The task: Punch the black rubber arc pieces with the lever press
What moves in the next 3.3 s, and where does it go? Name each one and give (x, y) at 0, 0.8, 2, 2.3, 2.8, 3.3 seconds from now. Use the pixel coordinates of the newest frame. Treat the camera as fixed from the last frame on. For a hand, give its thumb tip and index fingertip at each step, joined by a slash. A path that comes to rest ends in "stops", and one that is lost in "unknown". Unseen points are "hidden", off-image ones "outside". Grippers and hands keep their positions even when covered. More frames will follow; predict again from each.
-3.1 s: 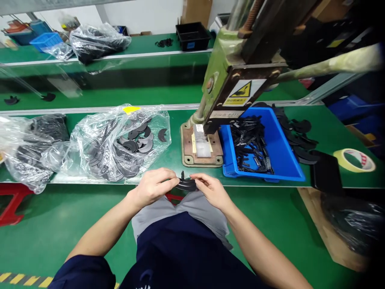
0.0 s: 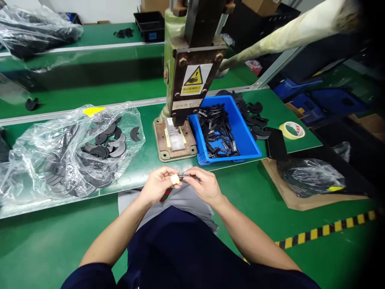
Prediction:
tape-wrapped press lever: (289, 34) (289, 34) (241, 118) (238, 114) (235, 117) (231, 117)
black plastic clip strip: (183, 176) (184, 174) (173, 133) stops
black rubber arc piece: (135, 134) (135, 134) (135, 134) (134, 132) (139, 135) (157, 130)
left hand: (181, 178)/(178, 175) (176, 175)/(179, 175) (163, 140)/(173, 135) (135, 130)/(136, 128) (134, 142)/(135, 136) (157, 136)/(158, 137)
right hand: (185, 178)/(182, 176) (184, 177)/(184, 174) (267, 156)/(249, 154) (258, 164)/(239, 157) (253, 160)/(245, 160) (247, 157)/(244, 157)

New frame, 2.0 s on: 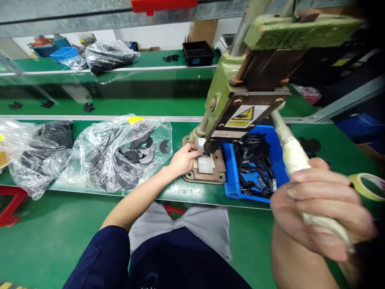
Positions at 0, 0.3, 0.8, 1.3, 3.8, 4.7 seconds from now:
tape-wrapped press lever: (296, 161) (291, 155) (287, 157) (281, 156) (283, 160) (291, 158)
black rubber arc piece: (163, 146) (165, 143) (168, 147) (188, 148) (195, 153) (193, 152)
left hand: (192, 158)/(203, 155) (167, 143)/(168, 141) (163, 153)/(165, 147) (188, 155)/(189, 155) (207, 154)/(196, 152) (149, 145)/(149, 145)
right hand: (345, 229)/(308, 211) (324, 231)/(292, 209) (317, 224)/(302, 217) (308, 217)/(301, 213) (283, 204)/(301, 204) (318, 222)/(304, 211)

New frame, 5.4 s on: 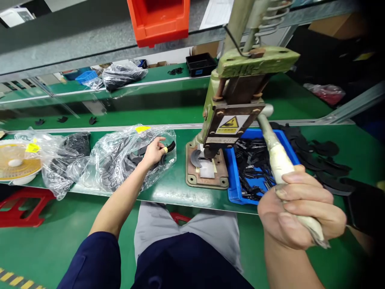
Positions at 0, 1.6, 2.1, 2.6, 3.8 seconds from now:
tape-wrapped press lever: (280, 161) (311, 158) (297, 158) (368, 137) (381, 93)
black plastic clip strip: (205, 159) hidden hidden (203, 159) (195, 204)
black rubber arc piece: (195, 157) (200, 162) (199, 161) (198, 159) (199, 204)
black rubber arc piece: (170, 147) (201, 155) (200, 156) (199, 156) (196, 202)
left hand: (166, 151)/(166, 142) (203, 160)/(201, 152) unknown
right hand: (279, 210)/(290, 215) (285, 211)/(294, 215) (280, 210)/(295, 217) (254, 165)/(256, 159) (197, 198)/(193, 200)

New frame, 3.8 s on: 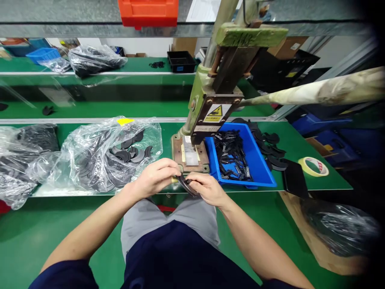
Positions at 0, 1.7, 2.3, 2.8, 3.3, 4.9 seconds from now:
black plastic clip strip: (188, 185) (88, 108) stops
black plastic clip strip: hidden (226, 160) (198, 184) (196, 188) (194, 188) (190, 149)
left hand: (175, 178)/(182, 179) (149, 126)/(149, 124) (192, 187)/(197, 182) (189, 188)/(191, 188) (188, 189)/(191, 186) (180, 152)/(189, 149)
right hand: (188, 182)/(183, 185) (225, 164)/(224, 164) (202, 188)/(202, 195) (199, 193)/(195, 187) (195, 192)/(191, 188) unknown

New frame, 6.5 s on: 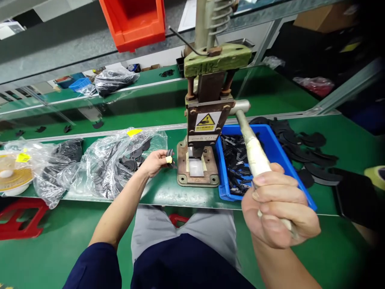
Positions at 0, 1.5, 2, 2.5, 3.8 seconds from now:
black rubber arc piece: (171, 156) (185, 159) stops
black rubber arc piece: hidden hidden hidden (131, 163) (148, 146)
left hand: (174, 159)/(171, 155) (187, 160)/(184, 154) (176, 155)/(176, 155) (129, 168)/(131, 163) (149, 153)/(150, 148)
right hand: (266, 211)/(263, 217) (268, 215)/(269, 220) (264, 216)/(271, 220) (260, 213)/(272, 209) (263, 208)/(266, 217)

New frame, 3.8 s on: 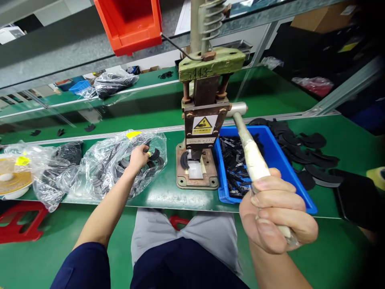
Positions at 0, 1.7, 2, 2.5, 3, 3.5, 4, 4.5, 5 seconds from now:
tape-wrapped press lever: (256, 162) hidden hidden hidden (375, 120) (320, 96) stops
black plastic clip strip: (193, 161) hidden hidden hidden (190, 160) (180, 178) (179, 195) (175, 194) (191, 222)
black rubber arc piece: (184, 161) (189, 164) (188, 164) (187, 163) (187, 163) (180, 177) (182, 195) (178, 192) (195, 225)
black rubber arc piece: (147, 148) (189, 156) (188, 157) (187, 158) (186, 158) (176, 175) (177, 194) (173, 191) (185, 221)
left hand: (148, 156)/(149, 150) (192, 161)/(184, 157) (190, 161)/(187, 156) unknown

